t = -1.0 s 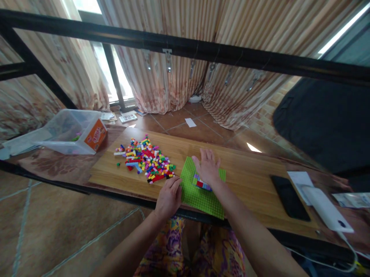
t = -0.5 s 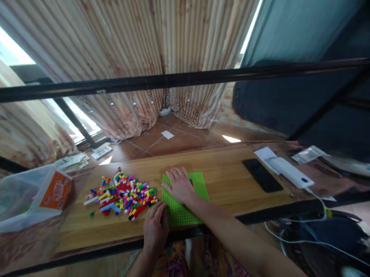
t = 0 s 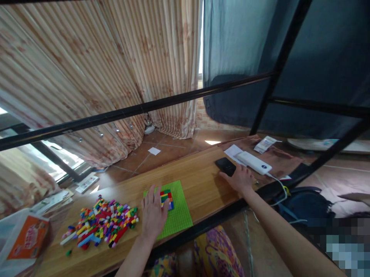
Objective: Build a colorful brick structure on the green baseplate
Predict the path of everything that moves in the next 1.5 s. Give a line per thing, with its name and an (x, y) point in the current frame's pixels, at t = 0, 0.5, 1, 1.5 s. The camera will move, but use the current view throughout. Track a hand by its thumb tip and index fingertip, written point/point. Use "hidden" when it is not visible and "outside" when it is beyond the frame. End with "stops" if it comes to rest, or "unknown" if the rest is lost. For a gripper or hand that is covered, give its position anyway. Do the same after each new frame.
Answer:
left hand: (166, 200)/(160, 188) (171, 191)/(165, 185) stops

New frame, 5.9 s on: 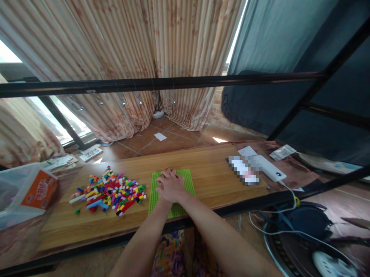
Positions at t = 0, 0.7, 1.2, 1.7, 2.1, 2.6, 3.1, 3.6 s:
green baseplate with colorful brick structure: (172, 193) (172, 193) (172, 193) (172, 193) (172, 193) (177, 193) (182, 203) (176, 200)

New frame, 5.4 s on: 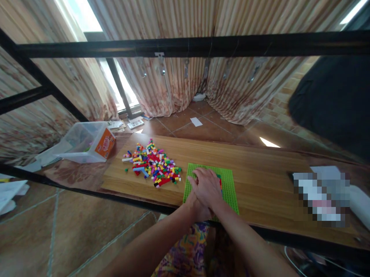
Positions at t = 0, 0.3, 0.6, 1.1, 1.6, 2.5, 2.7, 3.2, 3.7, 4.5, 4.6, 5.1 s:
right hand: (190, 176)/(192, 174) (189, 178)/(192, 174) (199, 173)/(198, 168) (216, 192)/(222, 176) (216, 185)/(214, 174) (209, 184)/(212, 172) (209, 184)/(212, 172) (207, 180)/(210, 170) (202, 177)/(203, 170) (202, 177)/(203, 171) (201, 176)/(203, 170) (206, 173)/(206, 169)

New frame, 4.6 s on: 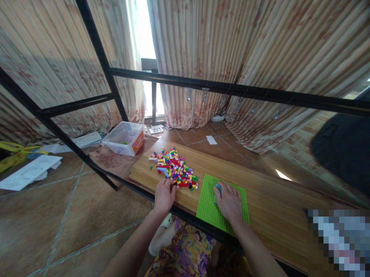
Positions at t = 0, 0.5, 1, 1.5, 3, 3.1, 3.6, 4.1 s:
left hand: (174, 186)/(174, 186) (173, 186)/(173, 186) (174, 186)/(175, 183) (174, 186)/(177, 182) (172, 171)/(174, 167) (174, 164)/(174, 161) (179, 156)/(180, 157) (179, 169)/(179, 169)
right hand: (216, 188)/(217, 184) (222, 186)/(222, 183) (241, 192)/(236, 190) (233, 192)/(230, 190) stops

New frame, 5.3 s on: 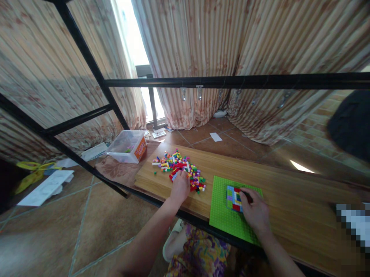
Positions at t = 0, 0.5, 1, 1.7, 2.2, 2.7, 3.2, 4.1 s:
small stack of green and yellow bricks: hidden hidden hidden hidden (190, 179) (187, 179) (187, 180) (201, 206)
left hand: (187, 178)/(189, 178) (190, 170)/(193, 169) (192, 171)/(198, 169) (188, 178)/(191, 172) (192, 178)/(192, 176) (189, 176)/(189, 177) (188, 177)/(189, 172) (201, 207)/(202, 200)
right hand: (242, 194)/(240, 190) (242, 194)/(240, 190) (242, 193)/(240, 190) (242, 193)/(240, 190) (242, 193)/(240, 190) (243, 193)/(240, 190) (242, 193)/(240, 190) (221, 198)/(219, 191)

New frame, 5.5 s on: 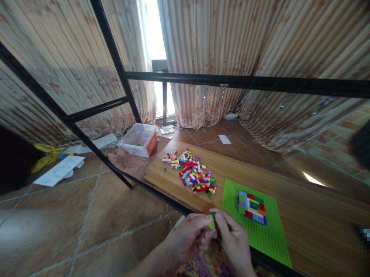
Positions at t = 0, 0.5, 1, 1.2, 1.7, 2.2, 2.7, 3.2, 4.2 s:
small stack of green and yellow bricks: (213, 221) hidden hidden hidden hidden hidden hidden hidden (195, 177)
left hand: (213, 217)/(212, 232) (192, 175)/(190, 178) (186, 168)/(188, 167) (182, 156)/(183, 154) (186, 156)/(188, 153) (184, 157)/(186, 156) (183, 156)/(187, 156) (180, 154)/(184, 154) (194, 173)/(196, 172)
right hand: (216, 214)/(208, 211) (207, 174)/(205, 174) (205, 171)/(201, 169) (206, 168)/(203, 168) (209, 171)/(205, 172) (209, 172)/(205, 172) (201, 154)/(200, 151) (186, 151)/(182, 152) (193, 183)/(193, 171)

